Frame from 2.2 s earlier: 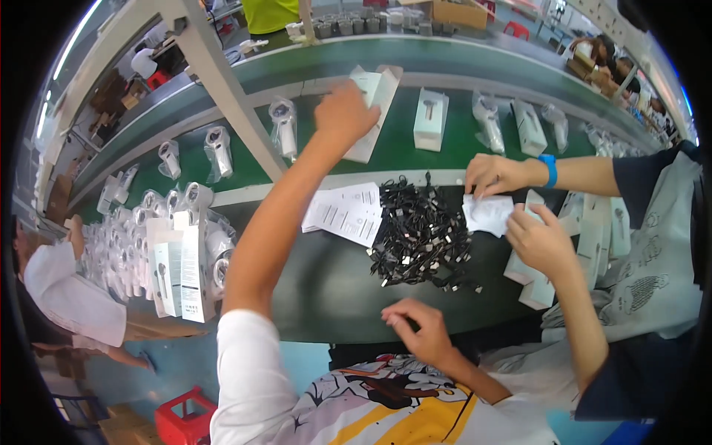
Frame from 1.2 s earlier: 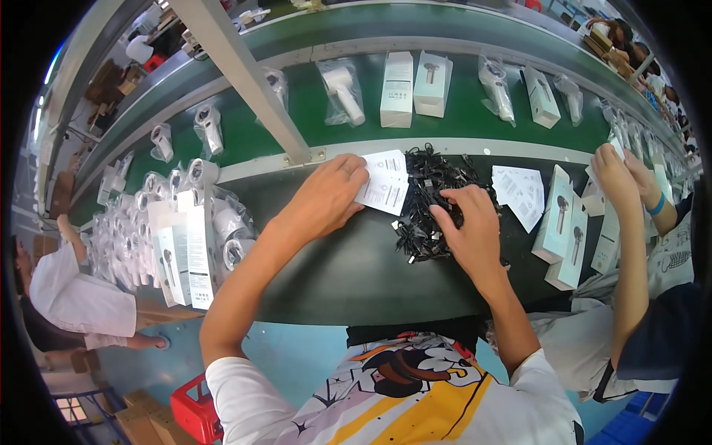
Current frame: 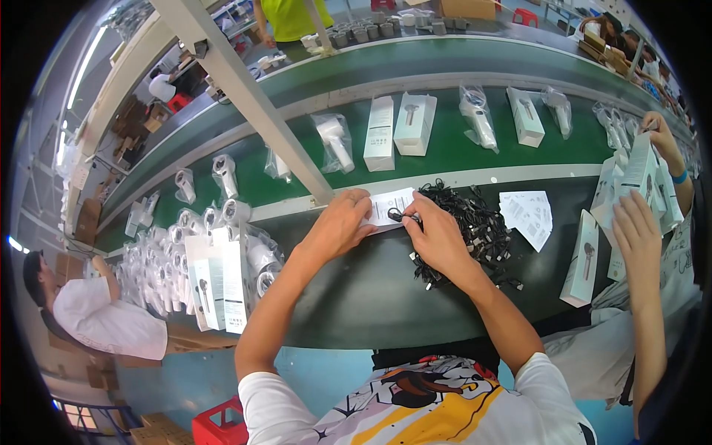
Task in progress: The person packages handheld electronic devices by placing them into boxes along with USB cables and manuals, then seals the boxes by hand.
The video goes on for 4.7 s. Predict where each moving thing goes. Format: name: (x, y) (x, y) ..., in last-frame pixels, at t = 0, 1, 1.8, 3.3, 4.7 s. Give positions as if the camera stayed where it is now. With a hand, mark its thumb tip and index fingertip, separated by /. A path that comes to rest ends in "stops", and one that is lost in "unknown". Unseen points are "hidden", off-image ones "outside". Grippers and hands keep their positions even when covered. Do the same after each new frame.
coiled black USB cable: (403, 217) (407, 215) (391, 204) (411, 193) (382, 225)
folded white paper manual: (388, 207) (388, 207) (388, 207) (374, 201) (369, 234)
right hand: (407, 220)/(409, 211) (413, 219)/(416, 213) (396, 208)/(400, 203) (416, 194)/(411, 195) (396, 228)/(393, 218)

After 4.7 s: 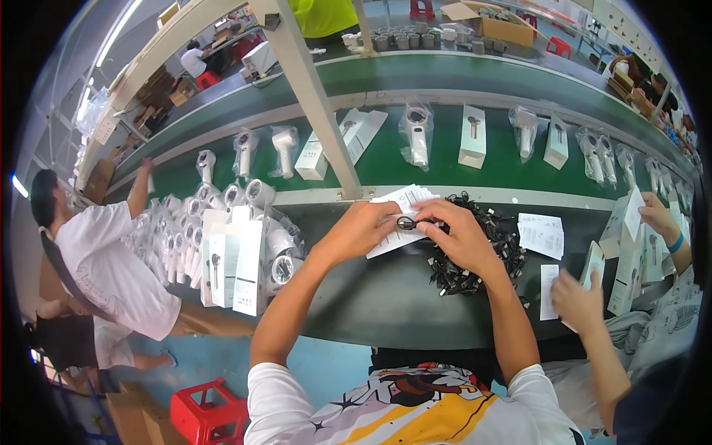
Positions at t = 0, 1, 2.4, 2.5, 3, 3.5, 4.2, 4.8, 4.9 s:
pale mint product box: (245, 263) (245, 263) (244, 253) (244, 256) (350, 286) (350, 301) (375, 285) (409, 130) (404, 144)
coiled black USB cable: (411, 224) (401, 259) (416, 263) (414, 261) (459, 241) (448, 261) hidden hidden hidden
folded white paper manual: (396, 231) (387, 262) (399, 262) (397, 258) (441, 238) (432, 260) hidden hidden hidden
left hand: (394, 220)/(393, 214) (365, 262)/(368, 247) (270, 265)/(240, 245) (262, 271)/(235, 252) (360, 310)/(345, 272) (360, 318)/(340, 282) (372, 307)/(359, 267) (417, 116)/(389, 103) (415, 126)/(388, 113)
right hand: (423, 229)/(422, 219) (414, 266)/(411, 256) (426, 255)/(423, 247) (429, 254)/(425, 245) (475, 236)/(472, 229) (460, 253)/(457, 246) (414, 280)/(409, 268) (539, 322)/(531, 314) (509, 323)/(503, 318)

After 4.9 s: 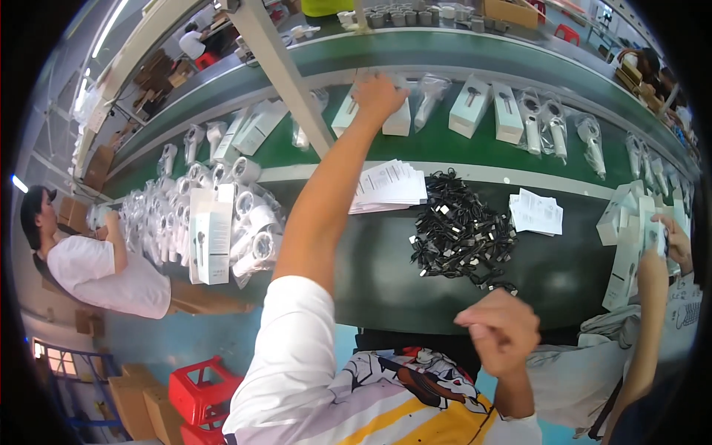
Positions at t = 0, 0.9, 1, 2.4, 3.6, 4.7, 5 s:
pale mint product box: (397, 109) (355, 101) stops
pale mint product box: (214, 236) (214, 236) (214, 236) (214, 236) (214, 236) (214, 236) (242, 220)
coiled black USB cable: hidden hidden hidden hidden (415, 228) (462, 229) (480, 241)
folded white paper manual: hidden hidden hidden (405, 178) (418, 185) (454, 225) (465, 240)
left hand: (409, 91)/(381, 77) (264, 215)/(259, 197) (276, 223)/(273, 205) (383, 195)/(373, 157) (400, 202)/(406, 164) (429, 238)/(440, 207) (246, 229)/(220, 212)
right hand: (478, 324)/(470, 317) (426, 292)/(420, 288) (447, 258)/(442, 249) (449, 212)/(455, 187) (426, 223)/(415, 209) (478, 226)/(479, 217) (494, 237)/(492, 228)

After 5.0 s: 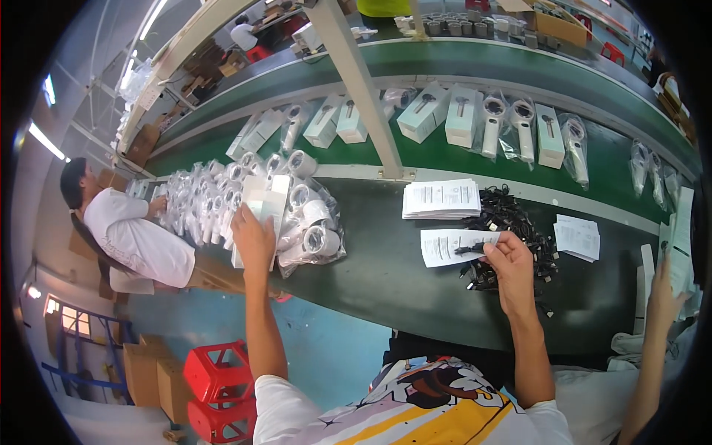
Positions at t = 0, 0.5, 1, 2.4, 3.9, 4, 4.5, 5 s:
pale mint product box: (265, 214) (267, 222) (271, 210) (546, 137) (572, 145) stops
pale mint product box: (244, 222) (244, 222) (244, 222) (244, 222) (244, 222) (244, 222) (244, 222) (289, 214)
coiled black USB cable: (472, 249) (482, 256) (502, 253) hidden hidden hidden hidden hidden
folded white paper manual: (457, 247) (468, 260) (486, 253) hidden hidden hidden hidden hidden
coiled black USB cable: hidden hidden hidden hidden hidden (539, 228) (522, 251) (544, 263)
left hand: (269, 222)/(248, 205) (277, 235)/(256, 218) (281, 230)/(255, 207) (542, 135)/(519, 93) (448, 264)/(448, 250) (430, 261)/(429, 248) (504, 269)/(501, 251) (310, 217)/(280, 197)
right hand: (486, 246)/(486, 237) (498, 249)/(498, 248) (519, 251)/(518, 249) (480, 337)/(478, 333) (519, 238)/(522, 233) (534, 229)/(537, 224) (538, 234)/(528, 236) (550, 263)/(533, 265)

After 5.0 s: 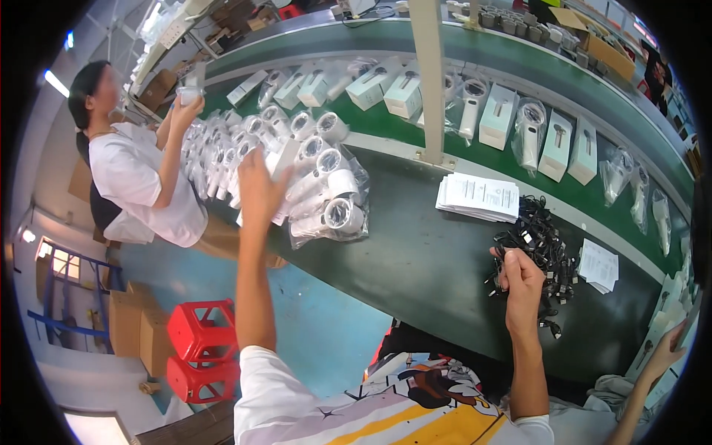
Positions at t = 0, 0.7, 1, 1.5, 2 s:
pale mint product box: (278, 172) (392, 226) (419, 233) stops
coiled black USB cable: (504, 251) (550, 266) (550, 267) (552, 242) (545, 224)
folded white paper manual: hidden (531, 213) (531, 213) (560, 219) (602, 244)
left hand: (292, 175)/(268, 154) (430, 195)/(417, 155) (483, 218)/(490, 179) (495, 215)/(501, 185) (526, 242)/(529, 200)
right hand: (510, 252)/(494, 251) (555, 276)/(553, 265) (553, 273)/(553, 261) (553, 251)/(552, 241) (549, 225)/(546, 221)

